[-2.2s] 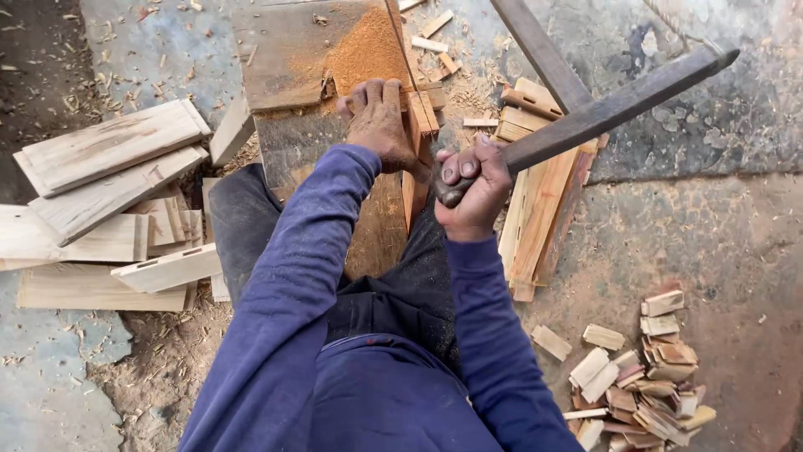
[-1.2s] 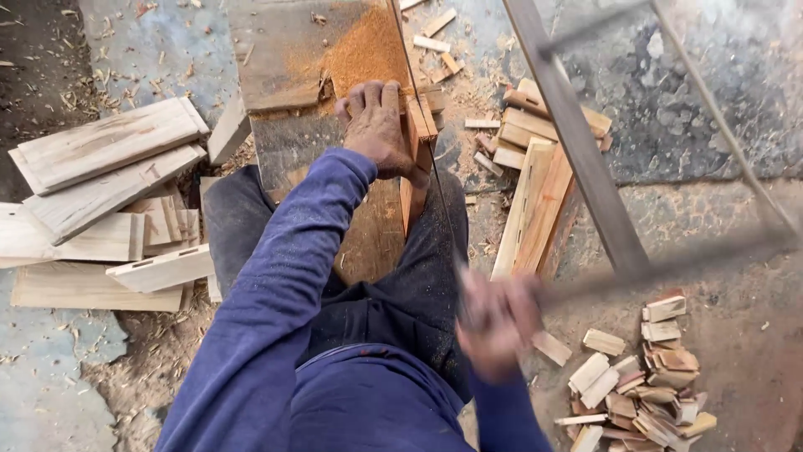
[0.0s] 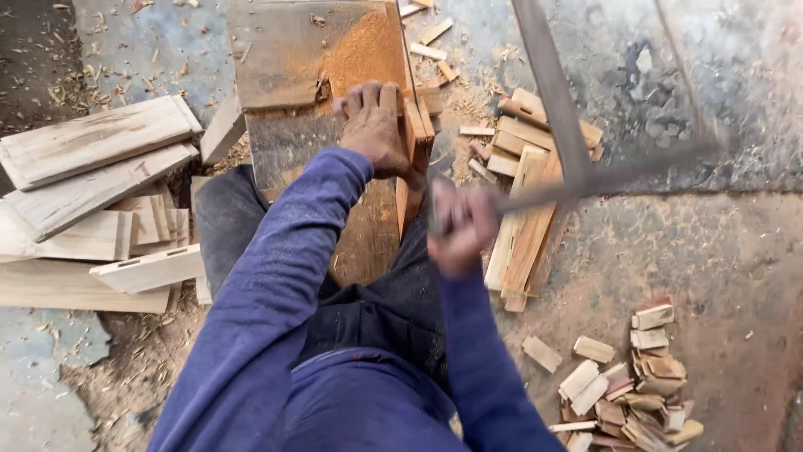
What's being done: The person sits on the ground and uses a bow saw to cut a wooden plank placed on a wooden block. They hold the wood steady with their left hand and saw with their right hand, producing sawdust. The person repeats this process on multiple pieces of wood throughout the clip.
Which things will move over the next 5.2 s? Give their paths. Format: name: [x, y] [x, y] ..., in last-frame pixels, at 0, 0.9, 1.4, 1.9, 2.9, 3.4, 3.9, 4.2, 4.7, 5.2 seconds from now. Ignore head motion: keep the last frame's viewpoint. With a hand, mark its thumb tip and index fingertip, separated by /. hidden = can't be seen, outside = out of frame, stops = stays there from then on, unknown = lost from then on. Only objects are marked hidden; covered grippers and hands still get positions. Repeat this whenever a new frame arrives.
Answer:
wooden-framed bow saw: [555, 94] [575, 173] [561, 131] [573, 97] [583, 68] [586, 86] [577, 91] [582, 97] [574, 93] [614, 162]
reddish wooden plank: [413, 157] [415, 155] [415, 159] [421, 143] [432, 155] [431, 161] [426, 166] [425, 158] stops
left hand: [418, 186]/[392, 93] [420, 187]/[393, 89] [419, 188]/[395, 92] [421, 178]/[402, 86] [419, 164]/[395, 87] [433, 176]/[413, 113] [435, 202]/[409, 99] [432, 194]/[406, 95] stops
right hand: [484, 215]/[479, 243] [512, 345]/[509, 366] [506, 281]/[501, 304] [489, 195]/[481, 213] [474, 212]/[480, 215] [490, 222]/[491, 222] [497, 196]/[498, 202] [517, 242]/[514, 266] [509, 211]/[502, 242] [577, 374]/[576, 389]

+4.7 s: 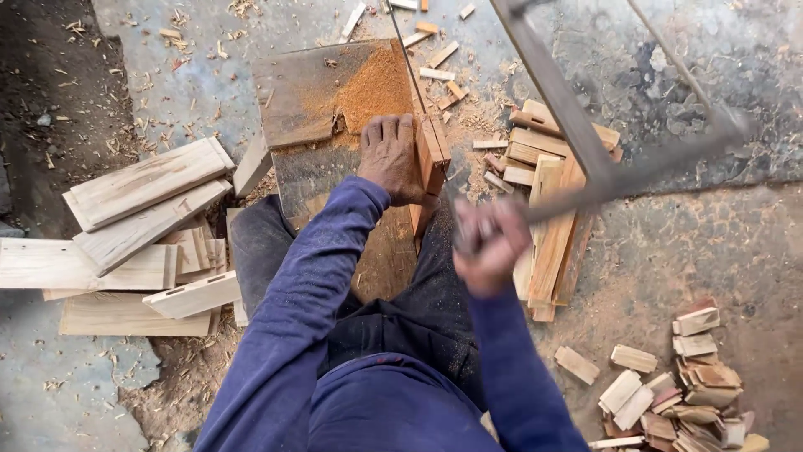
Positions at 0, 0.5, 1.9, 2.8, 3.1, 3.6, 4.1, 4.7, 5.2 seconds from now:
wooden-framed bow saw: [558, 98] [603, 156] [607, 162] [576, 117] [603, 186] [600, 203] [581, 153] [561, 90] [573, 112]
right hand: [511, 213]/[507, 243] [592, 364]/[593, 380] [587, 392]/[586, 405] [508, 220]/[506, 241] [501, 231]/[498, 250] [527, 301]/[519, 316] [521, 293]/[521, 307] [495, 195]/[494, 209] [533, 264]/[534, 280]

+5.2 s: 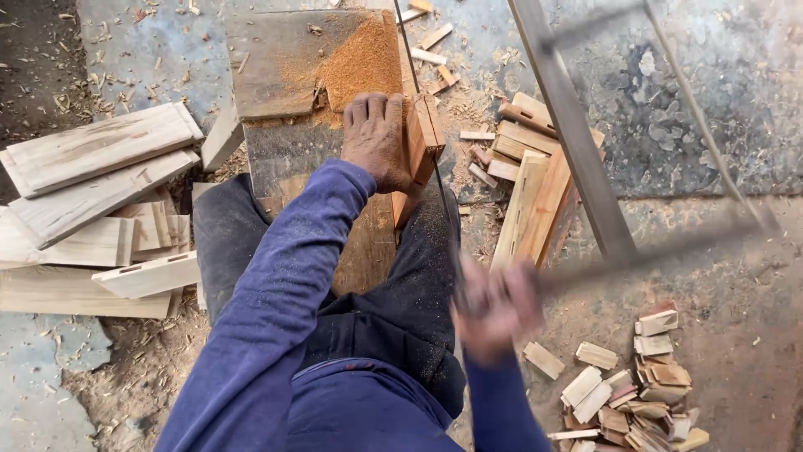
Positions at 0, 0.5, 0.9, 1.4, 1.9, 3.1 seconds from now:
wooden-framed bow saw: [572, 126] [586, 130] [560, 93] [551, 66] [545, 64] [561, 92]
reddish wooden plank: [419, 151] [422, 151] [430, 160] [435, 150] stops
right hand: [516, 275]/[515, 290] [555, 312]/[554, 337] [555, 244]/[552, 272] [537, 188]/[541, 218] [547, 178]/[553, 207] [529, 211]/[526, 238]

